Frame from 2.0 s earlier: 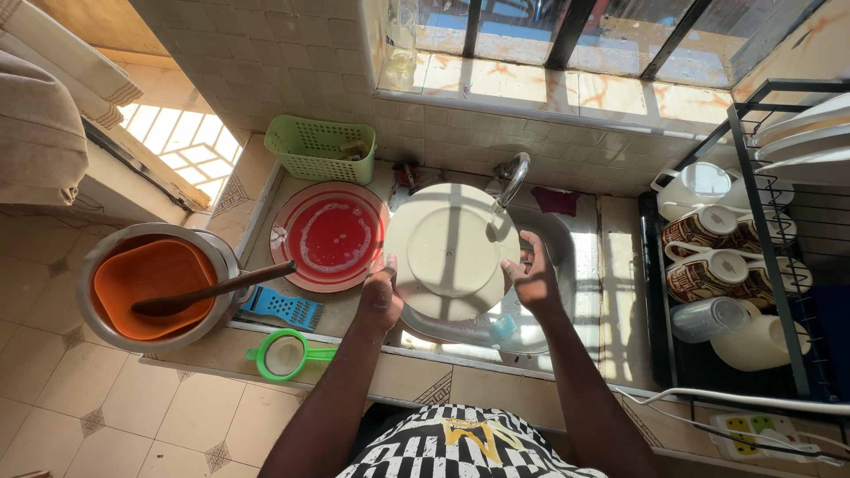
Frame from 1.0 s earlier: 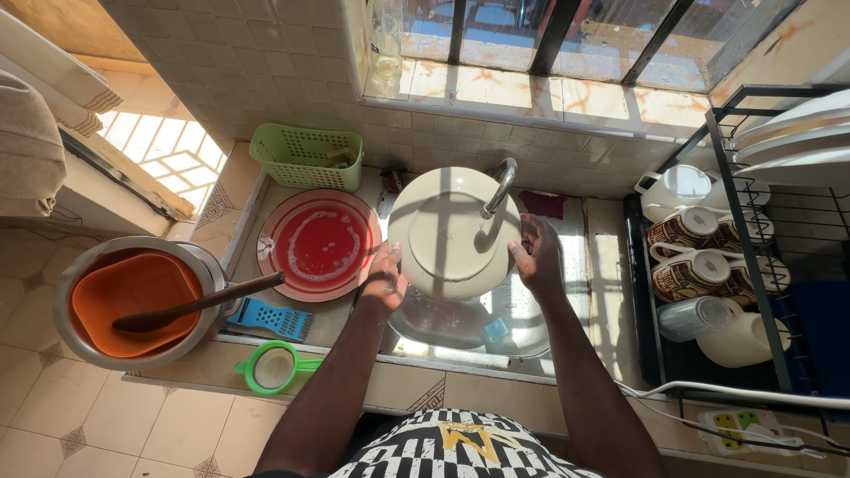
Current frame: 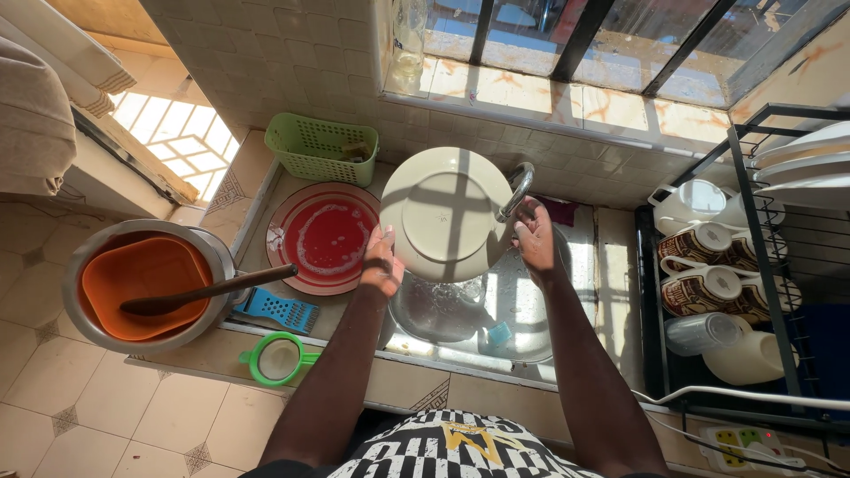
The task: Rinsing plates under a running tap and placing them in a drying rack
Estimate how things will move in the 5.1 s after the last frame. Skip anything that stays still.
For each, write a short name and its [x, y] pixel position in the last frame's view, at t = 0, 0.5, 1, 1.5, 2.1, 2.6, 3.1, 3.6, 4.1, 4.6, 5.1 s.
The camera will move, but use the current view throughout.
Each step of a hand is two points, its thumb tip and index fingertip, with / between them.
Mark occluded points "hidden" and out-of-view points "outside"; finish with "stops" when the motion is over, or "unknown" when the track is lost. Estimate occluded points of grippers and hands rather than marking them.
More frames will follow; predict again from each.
red plate with cream underside: [446, 214] [483, 235] [522, 250] [541, 257] [484, 250] [465, 262] [443, 230] [465, 250] [520, 266] [494, 273] [473, 280]
left hand: [392, 224]/[392, 214] [425, 243]/[416, 239] [473, 246]/[468, 242] [487, 242]/[492, 246] [444, 238]/[438, 222] [435, 243]/[424, 235] [414, 244]/[385, 229] [438, 247]/[423, 244] [483, 241]/[484, 254] [462, 290]/[453, 242] [437, 291]/[457, 277]
right hand: [517, 225]/[521, 200] [544, 239]/[555, 230] [578, 246]/[596, 250] [604, 249]/[622, 257] [542, 232]/[551, 234] [511, 249]/[511, 259] [491, 201]/[487, 208] [515, 225]/[526, 223] [556, 234]/[571, 238] [542, 249]/[542, 249] [512, 255]/[503, 265]

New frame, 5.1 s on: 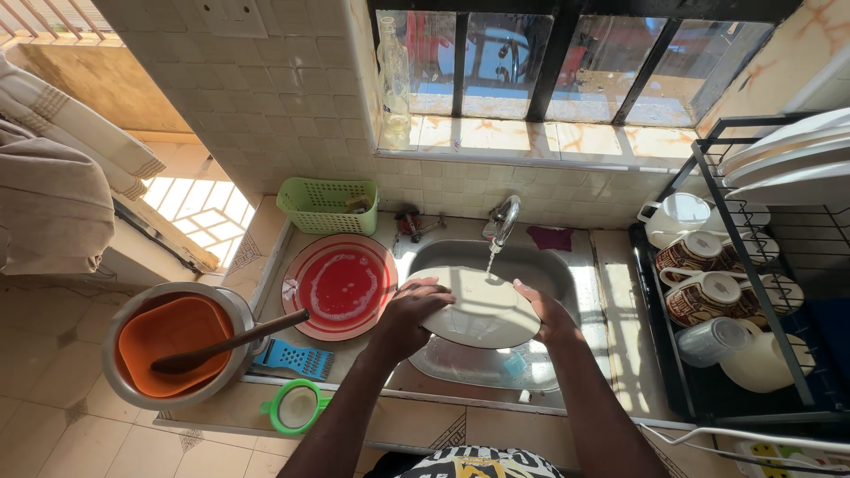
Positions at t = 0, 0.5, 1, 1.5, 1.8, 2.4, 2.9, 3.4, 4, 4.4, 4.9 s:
red plate with cream underside: [471, 307] [497, 308] [726, 264] outside outside outside outside outside [780, 221] stops
left hand: [438, 322]/[454, 305] [466, 294]/[508, 298] [705, 242]/[733, 232] outside outside outside outside outside [702, 259]/[725, 252] [488, 343]/[497, 337] [398, 391]/[409, 389]
right hand: [506, 279]/[499, 291] [543, 322]/[508, 325] [527, 330]/[518, 340] [531, 352]/[528, 354] [536, 328]/[534, 335] [574, 347]/[574, 352] [591, 372]/[592, 378] [557, 331]/[559, 336] [519, 348]/[524, 351] [515, 343]/[513, 348] [456, 317]/[455, 322]

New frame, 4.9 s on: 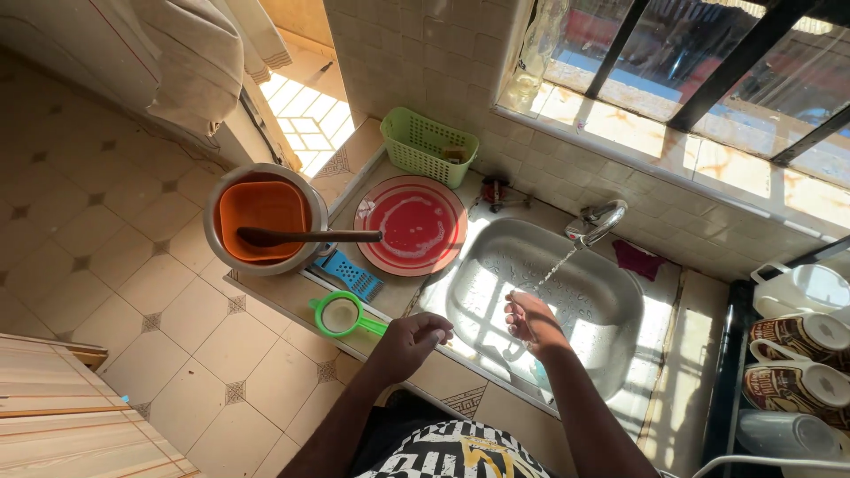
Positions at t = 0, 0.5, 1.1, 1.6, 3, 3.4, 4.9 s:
red plate with pink rim: [412, 224] [411, 222] [459, 256] [530, 298] [540, 296] [542, 304] [541, 289]
left hand: [440, 333]/[451, 336] [427, 331]/[436, 329] [430, 306]/[433, 297] [474, 290]/[463, 281] [493, 293]/[496, 300] [489, 305]/[491, 303] [488, 290]/[493, 286]
right hand: [511, 293]/[507, 298] [438, 249]/[439, 258] [496, 286]/[491, 283] [565, 337]/[565, 339] unknown

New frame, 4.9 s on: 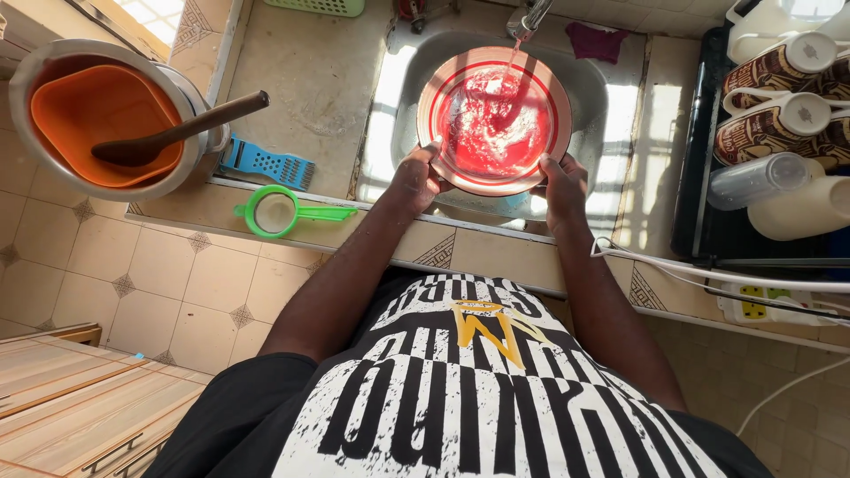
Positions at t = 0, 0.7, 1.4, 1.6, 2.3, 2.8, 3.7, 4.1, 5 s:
left hand: [437, 143]/[443, 137] [441, 138]/[444, 133] [438, 135]/[447, 137] [438, 140]/[447, 145] [439, 128]/[452, 131] [434, 129]/[452, 134] [440, 127]/[463, 141] [437, 123]/[459, 132] [437, 124]/[454, 128]
right hand: [545, 153]/[544, 160] [550, 152]/[544, 160] [551, 152]/[544, 157] [554, 153]/[547, 159] [555, 150]/[551, 146] [556, 149]/[551, 148] [561, 149]/[553, 159] [561, 145]/[552, 146] [566, 143]/[554, 152]

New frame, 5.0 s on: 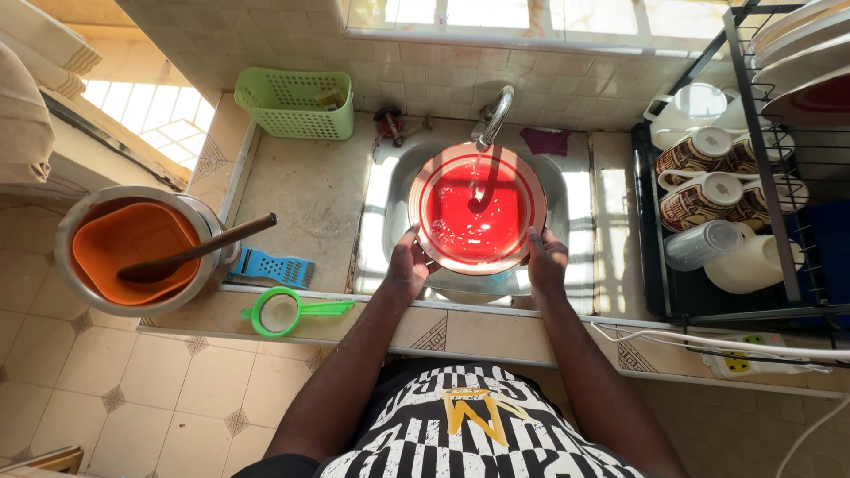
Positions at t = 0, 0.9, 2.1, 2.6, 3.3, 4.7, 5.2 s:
right hand: [531, 226]/[523, 234] [532, 232]/[521, 240] [531, 233]/[521, 248] stops

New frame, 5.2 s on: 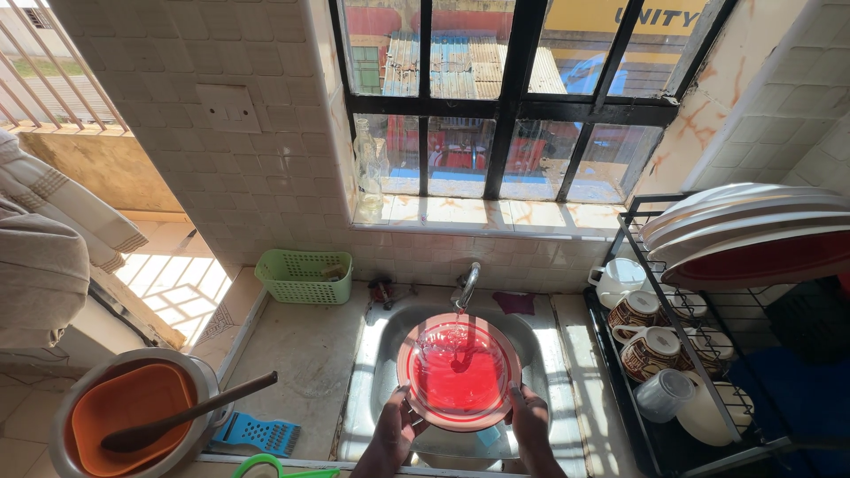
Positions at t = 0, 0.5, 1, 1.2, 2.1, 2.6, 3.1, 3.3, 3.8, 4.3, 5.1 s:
left hand: [408, 387]/[421, 380] [410, 390]/[418, 382] [410, 388]/[419, 381] [411, 388]/[419, 381] [415, 396]/[415, 377] [419, 403]/[421, 385] [420, 386]/[427, 386] [420, 381]/[424, 382] [412, 383]/[413, 378] [410, 384]/[413, 378] [419, 385]/[430, 383]
right hand: [512, 386]/[509, 404] [512, 384]/[506, 403] [513, 385]/[507, 404] [513, 384]/[511, 407] [504, 387]/[499, 384] [511, 385]/[505, 382] [522, 387]/[517, 395] [518, 383]/[514, 387] [504, 379]/[502, 373] [501, 382]/[501, 376] [418, 360]/[433, 332]

